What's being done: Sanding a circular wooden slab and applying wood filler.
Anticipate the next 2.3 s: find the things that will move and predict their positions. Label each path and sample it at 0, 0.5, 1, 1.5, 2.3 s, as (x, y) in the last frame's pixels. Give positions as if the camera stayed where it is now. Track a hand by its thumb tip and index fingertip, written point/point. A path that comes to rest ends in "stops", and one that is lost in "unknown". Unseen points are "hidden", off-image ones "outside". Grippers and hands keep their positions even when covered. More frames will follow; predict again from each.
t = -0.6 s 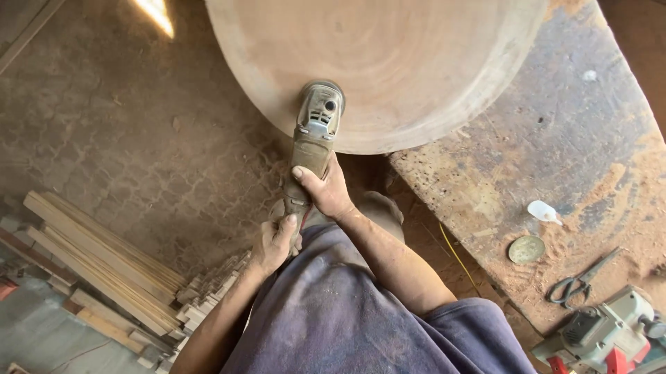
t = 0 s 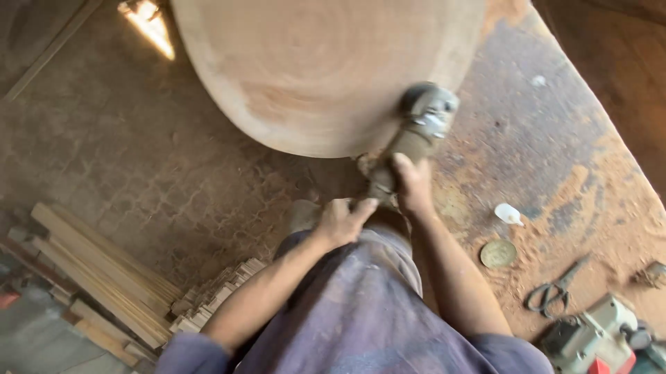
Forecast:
angle grinder sander: (414, 140) (219, 173) (207, 180) (169, 162) (208, 148)
left hand: (369, 203)/(359, 226) (227, 242)/(235, 268) (175, 246)/(183, 266) (159, 228)/(163, 251) (176, 218)/(181, 232)
right hand: (381, 151)/(387, 150) (197, 204)/(213, 181) (177, 198)/(191, 183) (134, 182)/(154, 170) (167, 176)/(186, 160)

